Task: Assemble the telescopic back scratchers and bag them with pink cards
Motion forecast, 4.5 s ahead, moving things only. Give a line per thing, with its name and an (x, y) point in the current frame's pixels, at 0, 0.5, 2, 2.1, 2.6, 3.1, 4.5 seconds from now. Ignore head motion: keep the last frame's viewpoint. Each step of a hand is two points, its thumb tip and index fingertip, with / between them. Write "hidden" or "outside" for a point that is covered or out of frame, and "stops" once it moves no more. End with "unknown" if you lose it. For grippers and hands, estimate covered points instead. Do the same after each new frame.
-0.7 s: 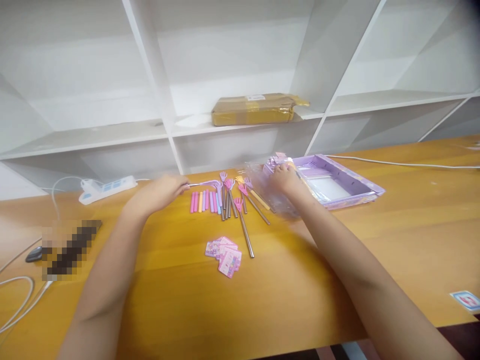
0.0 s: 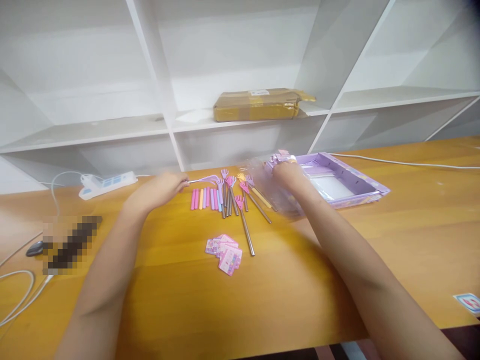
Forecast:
purple telescopic back scratcher: (189, 182) (234, 193) (240, 177) (240, 176) (246, 171) (242, 180) (210, 171)
clear plastic bag: (273, 183) (235, 154) (176, 158) (182, 155) (198, 165) (200, 166) (188, 159)
left hand: (188, 184)/(184, 191) (241, 217)/(240, 208) (199, 159)/(205, 166) (212, 167)/(211, 169) (211, 165)/(205, 171) (209, 163)/(205, 170) (196, 154)/(200, 161)
right hand: (278, 174)/(277, 174) (241, 176)/(245, 186) (226, 187)/(229, 190) (225, 184)/(231, 187) (243, 171)/(249, 186) (236, 180)/(239, 190) (230, 190)/(241, 198)

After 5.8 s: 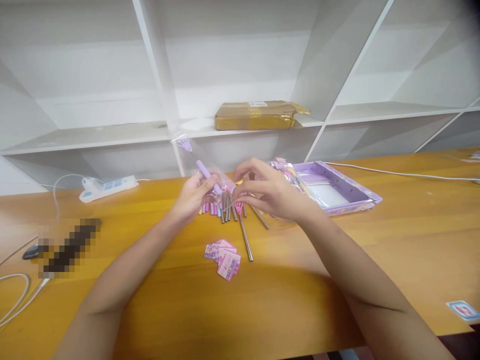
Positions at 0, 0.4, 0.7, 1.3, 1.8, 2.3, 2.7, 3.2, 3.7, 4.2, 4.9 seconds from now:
purple telescopic back scratcher: (201, 167) (212, 167) (208, 166) (216, 209) (226, 289) (221, 326) (222, 322) (224, 323) (223, 326) (224, 321) (225, 314)
clear plastic bag: (199, 166) (208, 163) (202, 160) (212, 201) (226, 276) (221, 311) (222, 313) (225, 317) (224, 320) (224, 311) (225, 306)
pink card: (229, 265) (229, 265) (229, 265) (229, 265) (229, 265) (229, 265) (229, 265) (233, 260) (221, 251) (220, 235) (223, 227)
left hand: (221, 175)/(220, 178) (223, 181)/(228, 187) (234, 195)/(225, 185) (229, 242)/(225, 240) (235, 336)/(230, 329) (219, 247)/(213, 239) (213, 235)/(209, 239) (218, 250)/(218, 246) (215, 238)/(214, 241) (216, 246)/(214, 234) (212, 244)/(220, 232)
right hand: (236, 198)/(236, 200) (230, 194)/(233, 197) (232, 192)/(235, 192) (222, 238)/(230, 240) (232, 296)/(240, 304) (216, 324)/(230, 330) (230, 274)/(228, 251) (231, 276)/(230, 255) (236, 260)/(239, 259) (226, 235)/(228, 233) (228, 229)/(231, 225)

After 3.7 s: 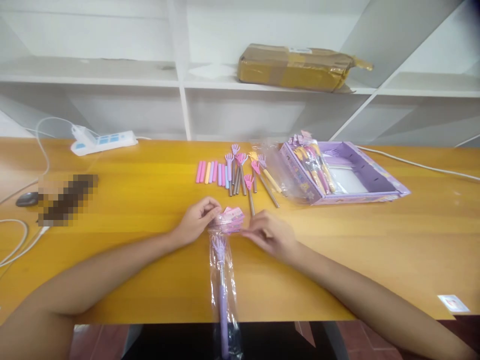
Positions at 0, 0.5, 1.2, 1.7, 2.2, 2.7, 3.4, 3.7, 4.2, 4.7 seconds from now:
purple telescopic back scratcher: (223, 290) (224, 286) (227, 280) (227, 280) (227, 279) (227, 279) (228, 280) (226, 284) (227, 286) (223, 288)
clear plastic bag: (223, 285) (224, 277) (227, 274) (228, 274) (229, 275) (228, 276) (229, 276) (227, 279) (227, 279) (222, 277)
pink card: (233, 226) (230, 208) (233, 200) (231, 200) (229, 209) (226, 212) (227, 214) (226, 217) (227, 217) (223, 221)
left hand: (221, 209)/(218, 212) (221, 217)/(219, 205) (217, 215)/(227, 203) (212, 211)/(224, 202) (209, 210)/(224, 202) (209, 211)/(225, 201) (211, 212)/(225, 200) (222, 223)/(227, 208) (226, 225)/(226, 217) (220, 221)/(219, 216)
right hand: (243, 234)/(247, 233) (234, 208)/(236, 206) (236, 202)/(239, 198) (235, 202)/(237, 201) (234, 207)/(227, 203) (235, 216)/(226, 211) (233, 206)/(233, 195) (233, 214)/(229, 213) (227, 221)/(227, 211) (235, 224)/(230, 218)

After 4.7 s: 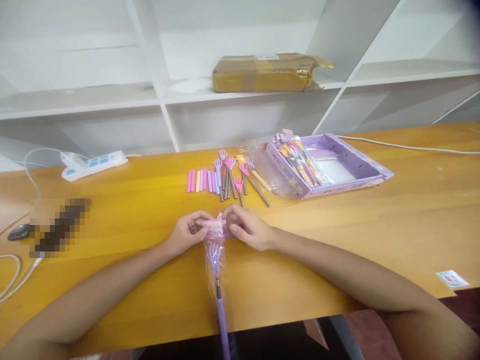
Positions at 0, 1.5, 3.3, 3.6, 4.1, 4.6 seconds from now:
purple telescopic back scratcher: (220, 298) (303, 160) (303, 162) (303, 162) hidden hidden
clear plastic bag: (218, 286) (300, 150) (301, 160) stops
pink card: (214, 229) (297, 118) (277, 140) stops
pink handle sleeve: (189, 181) (189, 181) (183, 192) (178, 189) (198, 196) (199, 200)
telescopic rod with pink claw: (255, 186) (255, 186) (258, 190) (257, 190) (257, 140) (237, 162)
left hand: (212, 229)/(213, 224) (202, 222)/(207, 220) (182, 196)/(179, 196) (179, 194)/(177, 192) (191, 201)/(195, 192) (195, 202)/(196, 209)
right hand: (227, 230)/(222, 225) (303, 157)/(304, 159) (251, 185)/(257, 180) (254, 193)/(259, 189) (250, 151)/(255, 154) (231, 149)/(227, 169)

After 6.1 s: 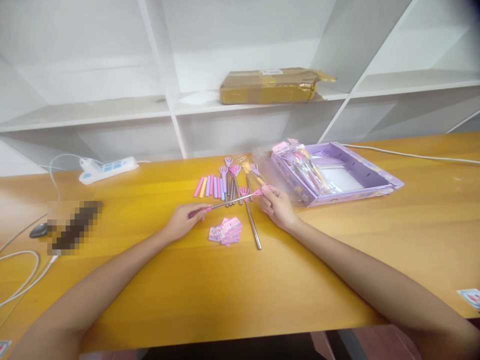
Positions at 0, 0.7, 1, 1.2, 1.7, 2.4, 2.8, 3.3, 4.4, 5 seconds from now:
pink handle sleeve: (199, 212) (200, 219) (207, 223) (207, 223) (210, 220) (205, 219) (192, 179) (144, 169) (142, 162) (184, 168)
telescopic rod with pink claw: (240, 199) (232, 213) (235, 216) (234, 217) (234, 213) (230, 216) (226, 173) (231, 157) (232, 152) (227, 159)
left hand: (207, 211)/(210, 209) (211, 219)/(215, 216) (216, 223)/(221, 218) (217, 224)/(222, 218) (219, 221)/(221, 217) (214, 222)/(216, 221) (200, 180)/(201, 182) (155, 167)/(159, 168) (150, 160)/(153, 164) (191, 168)/(195, 168)
right hand: (262, 186)/(265, 197) (243, 210)/(246, 217) (239, 213)/(244, 219) (237, 214)/(241, 219) (240, 206)/(242, 208) (241, 216)/(233, 215) (244, 172)/(244, 176) (303, 150)/(300, 156) (311, 143)/(307, 145) (256, 152)/(253, 158)

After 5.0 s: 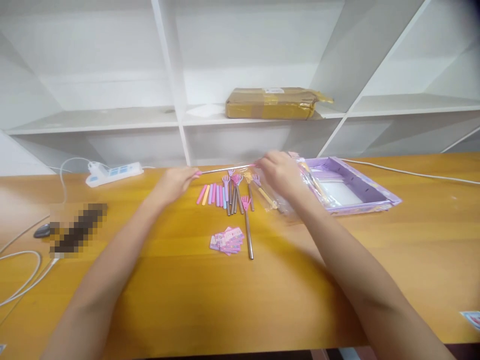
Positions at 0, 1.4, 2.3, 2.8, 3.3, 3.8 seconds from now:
pink handle sleeve: (189, 175) (204, 185) (202, 180) (196, 179) (150, 161) (152, 161)
telescopic rod with pink claw: (231, 168) (230, 186) (229, 179) (233, 178) (239, 153) (246, 151)
left hand: (196, 176)/(200, 176) (213, 187)/(211, 187) (205, 181)/(204, 184) (200, 179)/(197, 183) (155, 161)/(158, 163) (158, 162)/(158, 164)
right hand: (259, 163)/(256, 168) (233, 187)/(238, 189) (234, 182)/(241, 186) (250, 178)/(258, 188) (312, 148)/(310, 156) (323, 148)/(324, 142)

